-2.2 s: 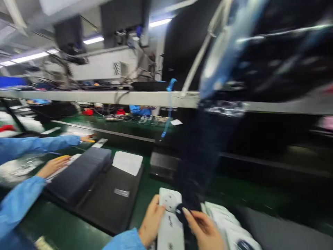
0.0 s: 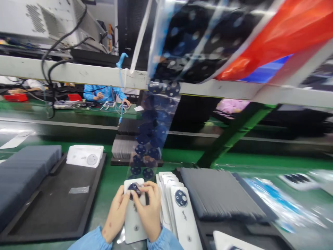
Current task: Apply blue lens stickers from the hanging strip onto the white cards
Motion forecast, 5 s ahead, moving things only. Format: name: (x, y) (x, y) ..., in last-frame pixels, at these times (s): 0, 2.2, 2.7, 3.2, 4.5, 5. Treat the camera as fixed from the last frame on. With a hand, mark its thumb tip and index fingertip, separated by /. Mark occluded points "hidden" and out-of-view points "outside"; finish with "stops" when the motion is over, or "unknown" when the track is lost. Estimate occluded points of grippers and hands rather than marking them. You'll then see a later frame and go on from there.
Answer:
white phone-back card: (135, 212) (105, 206) hidden hidden (127, 182) (135, 205)
white phone-back card with blue lens sticker: (237, 244) hidden hidden (6, 199) hidden hidden
round blue lens sticker: (135, 190) (105, 202) hidden hidden (126, 183) (135, 189)
right hand: (136, 191)/(139, 193) (50, 200)/(59, 202) (1, 193)/(15, 199) outside outside unknown

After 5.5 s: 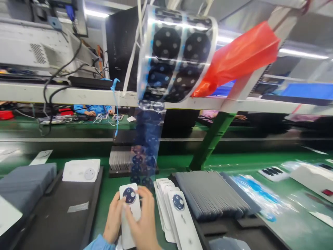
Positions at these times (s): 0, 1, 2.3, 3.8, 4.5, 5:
white phone-back card: (130, 215) (142, 217) (141, 217) hidden hidden (182, 213)
white phone-back card: (82, 172) (82, 172) (82, 172) (82, 172) (80, 180) (85, 179)
round blue lens sticker: (130, 195) (140, 205) (137, 204) hidden hidden (179, 206)
left hand: (128, 198)/(128, 191) (140, 208)/(137, 201) (139, 207)/(138, 198) unknown
right hand: (127, 206)/(132, 193) (138, 197)/(139, 200) (144, 195)/(140, 191) unknown

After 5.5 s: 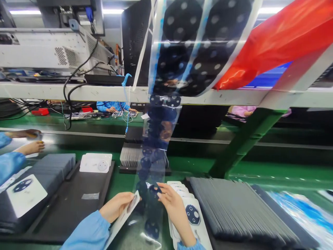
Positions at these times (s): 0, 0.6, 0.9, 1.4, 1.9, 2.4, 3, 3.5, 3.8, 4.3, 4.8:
white phone-back card: (124, 217) (120, 218) (120, 216) (119, 214) (121, 215) (133, 210) (145, 220) (144, 220) (144, 221) (145, 221) (148, 224)
round blue lens sticker: (155, 192) (149, 207) (147, 199) (143, 199) (142, 201) (148, 200) (145, 201) stops
clear strip of blue lens stickers: (156, 160) (155, 147) (153, 147) (150, 144) (150, 145) (152, 139) stops
left hand: (136, 196)/(137, 202) (135, 195)/(140, 194) (133, 192)/(139, 190) (131, 188)/(135, 185) (130, 187)/(131, 187) (128, 186)/(126, 186) (139, 196)/(138, 194) (139, 196)/(137, 195) (139, 195)/(137, 194) (142, 200)/(138, 195) (145, 207)/(138, 197)
right hand: (159, 194)/(157, 185) (146, 210)/(145, 194) (151, 200)/(146, 194) (149, 202)/(142, 204) (146, 204)/(140, 196) (149, 197)/(152, 197) (147, 198)/(149, 200) (146, 198)/(149, 200) (146, 198)/(149, 201) (146, 198)/(148, 200) (147, 196)/(148, 194)

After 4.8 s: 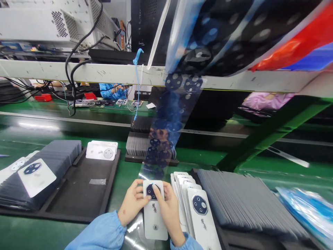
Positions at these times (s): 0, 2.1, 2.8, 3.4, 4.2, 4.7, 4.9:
white phone-back card: (155, 210) (204, 221) (206, 225) stops
white phone-back card: (101, 151) (100, 152) (116, 170) (140, 198) (134, 184) (132, 178) (146, 193)
round blue lens sticker: (153, 191) (205, 218) stops
clear strip of blue lens stickers: (168, 128) (168, 128) (168, 128) (177, 131) (165, 136) (171, 131) (171, 131)
left hand: (153, 195)/(146, 185) (106, 158)/(106, 149) unknown
right hand: (155, 185)/(156, 183) (174, 210)/(182, 195) (157, 180)/(166, 164) (153, 186)/(151, 170) (147, 183)/(146, 176) (151, 182)/(157, 182) (157, 179)/(158, 181)

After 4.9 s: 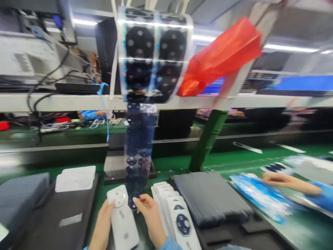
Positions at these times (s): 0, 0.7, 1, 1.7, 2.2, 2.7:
white phone-back card: (123, 217) (127, 228) stops
round blue lens sticker: (134, 203) (127, 207) stops
left hand: (115, 201)/(116, 196) (123, 207)/(130, 204) stops
right hand: (132, 198)/(135, 200) (128, 204)/(132, 208) (127, 205)/(132, 209) stops

